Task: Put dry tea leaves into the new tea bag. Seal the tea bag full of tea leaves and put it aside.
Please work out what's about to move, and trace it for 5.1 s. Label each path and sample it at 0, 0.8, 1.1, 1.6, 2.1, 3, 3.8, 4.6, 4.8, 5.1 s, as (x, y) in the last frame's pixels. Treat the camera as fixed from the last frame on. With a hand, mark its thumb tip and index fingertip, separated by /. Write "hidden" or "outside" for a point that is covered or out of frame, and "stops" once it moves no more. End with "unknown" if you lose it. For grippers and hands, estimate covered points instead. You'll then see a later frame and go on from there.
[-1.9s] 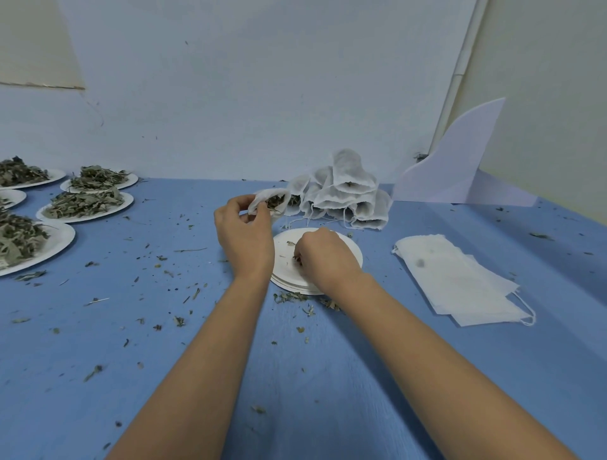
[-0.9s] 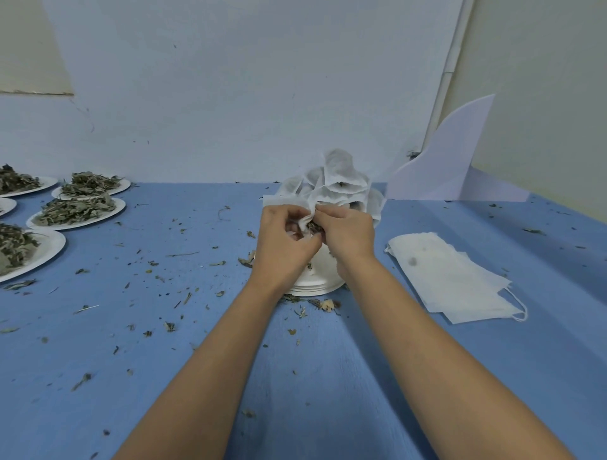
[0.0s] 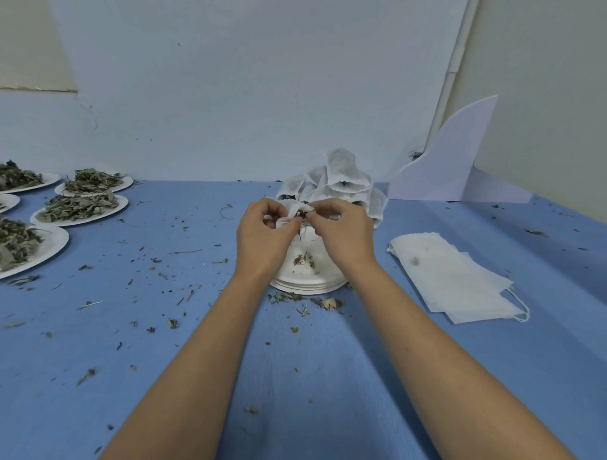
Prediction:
white tea bag filled with leaves: (298, 211) (265, 204) (264, 204) (302, 206) (292, 205) (277, 207) (301, 207) (295, 153) (302, 127) (308, 167)
pinch of dry tea leaf bits: (303, 215) (272, 209) (271, 208) hidden hidden hidden hidden hidden hidden hidden
left hand: (300, 217)/(288, 216) (270, 207)/(256, 214) (271, 207)/(258, 214) (314, 225)/(307, 218) (309, 217)/(293, 223) (266, 220)/(262, 224) (285, 220)/(285, 202) (283, 173)/(287, 151) (289, 148)/(297, 129) (291, 194)/(292, 172)
right hand: (310, 212)/(307, 206) (284, 258)/(303, 254) (314, 257)/(305, 261) (318, 214)/(316, 205) (315, 211)/(305, 202) (281, 231)/(284, 224) (325, 215)/(314, 194) (313, 178)/(297, 154) (312, 157)/(311, 133) (310, 193)/(317, 173)

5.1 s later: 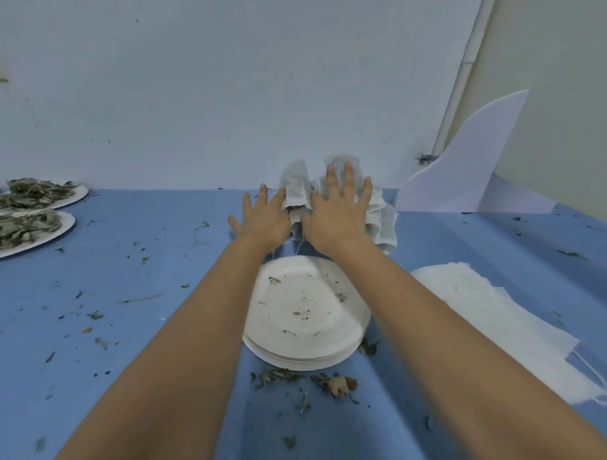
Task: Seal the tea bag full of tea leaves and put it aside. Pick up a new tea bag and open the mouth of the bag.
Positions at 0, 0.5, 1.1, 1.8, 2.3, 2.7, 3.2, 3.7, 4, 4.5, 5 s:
white drawstring tea bag with a dark spot: (484, 311) (484, 311) (453, 297) (437, 279) (308, 251) (290, 249) (311, 211) (458, 235) (443, 239) (319, 235) (308, 273)
flat empty white tea bag: hidden hidden hidden hidden hidden hidden (373, 247) (468, 320) (466, 317) stops
left hand: (282, 212)/(282, 184) (346, 231)/(358, 216) (415, 287)/(398, 276) (388, 243)/(398, 227) (256, 197)/(265, 190) (234, 206)/(234, 196) (233, 200)/(237, 200) (369, 229)/(372, 225) (355, 232)/(361, 236) (265, 231)/(281, 210) (298, 265)/(293, 253)
right hand: (306, 211)/(314, 184) (386, 234)/(384, 224) (463, 284)/(443, 274) (473, 263)/(447, 256) (333, 248)/(344, 201) (326, 276)/(331, 282) (415, 235)/(399, 224) (516, 258)/(525, 290) (418, 301)/(405, 304) (347, 225)/(348, 197) (326, 255)/(330, 251)

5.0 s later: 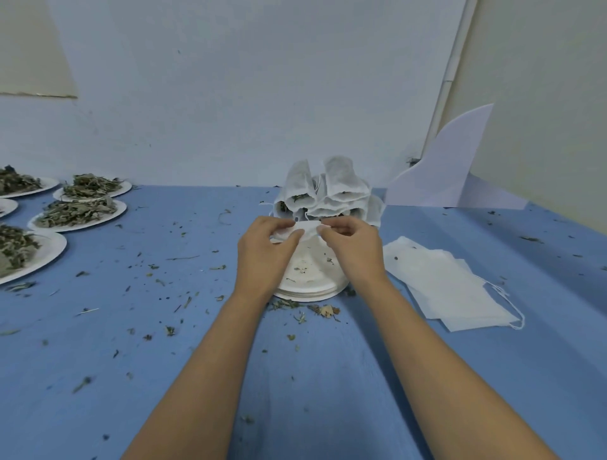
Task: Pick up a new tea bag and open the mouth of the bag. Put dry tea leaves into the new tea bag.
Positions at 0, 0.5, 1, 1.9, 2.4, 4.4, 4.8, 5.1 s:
white drawstring tea bag with a dark spot: (305, 230) (301, 229) (305, 224) (295, 206) (277, 221) (88, 187) (176, 197) (204, 155)
white paper plate: hidden hidden hidden hidden hidden hidden (89, 287) (189, 265)
heap of dry tea leaves: hidden hidden hidden hidden hidden hidden (97, 282) (209, 259)
left hand: (299, 228)/(296, 221) (280, 231)/(271, 219) (298, 224)/(299, 222) (287, 208)/(280, 224) (249, 224)/(259, 207) (17, 183)/(31, 154) (127, 194)/(137, 175) (166, 155)/(172, 138)
right hand: (320, 223)/(323, 221) (325, 231)/(325, 222) (327, 221)/(324, 227) (297, 213)/(296, 229) (299, 214)/(290, 204) unknown

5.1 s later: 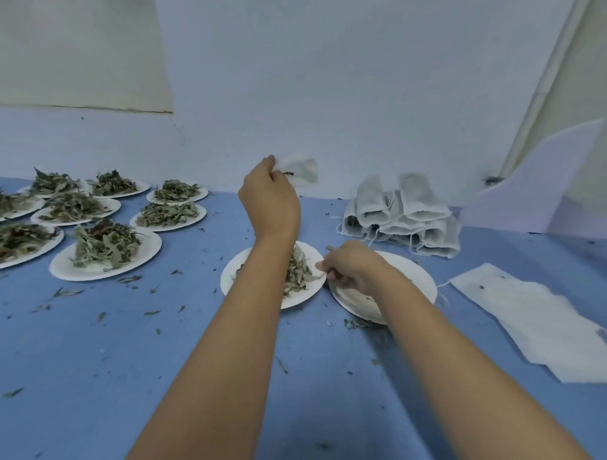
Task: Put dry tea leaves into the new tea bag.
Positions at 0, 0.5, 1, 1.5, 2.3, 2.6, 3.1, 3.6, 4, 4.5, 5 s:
white drawstring tea bag with a dark spot: (297, 171) (324, 209) (334, 232) (335, 243) (322, 235) (329, 236) (336, 237) (336, 240) (341, 238) (348, 238) (353, 238)
white paper plate: (275, 275) (381, 276) (381, 281) (388, 288) stops
heap of dry tea leaves: (289, 270) (379, 272) (376, 276) (367, 273) (367, 277) (374, 276) (365, 268) (362, 271) (392, 243) (384, 259) (383, 267)
left hand: (266, 171)/(269, 154) (301, 213)/(300, 200) (316, 240)/(311, 230) (314, 249)/(318, 235) (295, 241)/(298, 226) (299, 241)/(306, 230) (310, 232)/(304, 217) (314, 233)/(310, 219) (321, 231)/(315, 228) (341, 233)/(345, 247) (363, 241)/(374, 239)
right hand: (321, 270)/(330, 265) (427, 271)/(443, 273) (415, 245)/(421, 240) (335, 273)/(342, 245) (379, 274)/(352, 262) (345, 260)/(353, 281) (366, 264)/(372, 258) (391, 281)/(372, 274) (395, 239)/(394, 229) (376, 257)/(377, 240) (378, 256)/(372, 246)

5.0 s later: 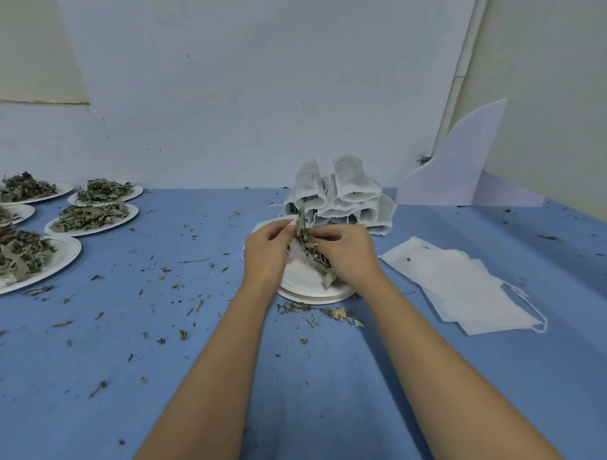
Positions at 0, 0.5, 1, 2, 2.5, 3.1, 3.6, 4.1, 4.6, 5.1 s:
white drawstring tea bag with a dark spot: (281, 223) (285, 219) (280, 213) (279, 213) (297, 203) (306, 213) (302, 217) (301, 209) (302, 212) (291, 216)
heap of dry tea leaves: (314, 249) (324, 257) (321, 259) (312, 256) (312, 257) (309, 253) (315, 258) (317, 258) (306, 253) (300, 260)
left hand: (292, 225)/(301, 222) (314, 239)/(325, 231) (324, 225)/(315, 226) (303, 231)/(291, 222) (305, 224)/(294, 220) (290, 224)/(289, 218) (326, 239)/(308, 221) (327, 243)/(309, 229) (302, 234)/(296, 227) (271, 234)/(274, 222)
right hand: (308, 239)/(302, 229) (327, 248)/(326, 256) (331, 213)/(309, 233) (329, 219)/(316, 215) (324, 222)/(317, 220) (321, 227)/(313, 229) (334, 233)/(327, 240) (330, 235)/(322, 242) (320, 223)/(311, 225) (308, 238)/(296, 237)

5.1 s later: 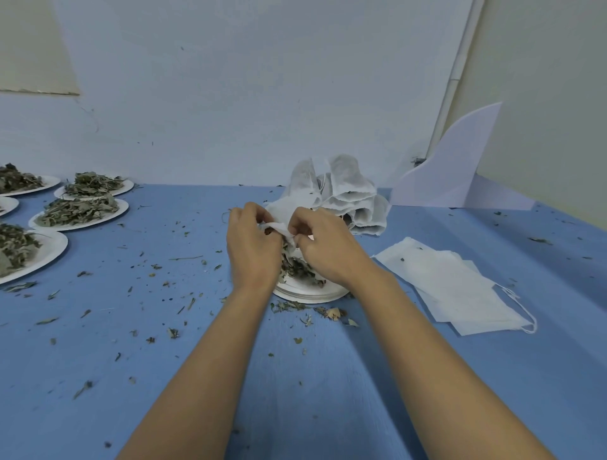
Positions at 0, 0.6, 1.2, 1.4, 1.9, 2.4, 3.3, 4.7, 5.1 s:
white drawstring tea bag with a dark spot: (286, 214) (304, 216) (286, 223) (275, 224) (296, 222) (296, 222) (262, 218) (273, 223) (283, 222)
heap of dry tea leaves: (295, 259) (303, 233) (285, 234) (289, 233) (296, 230) (296, 230) (263, 219) (272, 222) (282, 222)
left hand: (266, 232)/(269, 219) (306, 247)/(299, 208) (282, 226)/(276, 217) (260, 232)/(264, 218) (285, 222)/(286, 214) (283, 223)/(282, 212) (242, 211)/(235, 210) (259, 212)/(252, 212) (269, 213)/(264, 216)
right hand: (303, 236)/(291, 235) (325, 220)/(319, 216) (304, 229)/(295, 226) (289, 233)/(281, 230) (316, 221)/(308, 219) (314, 222)/(306, 218) (273, 263)/(321, 237) (319, 252)/(313, 256) (309, 223)/(308, 223)

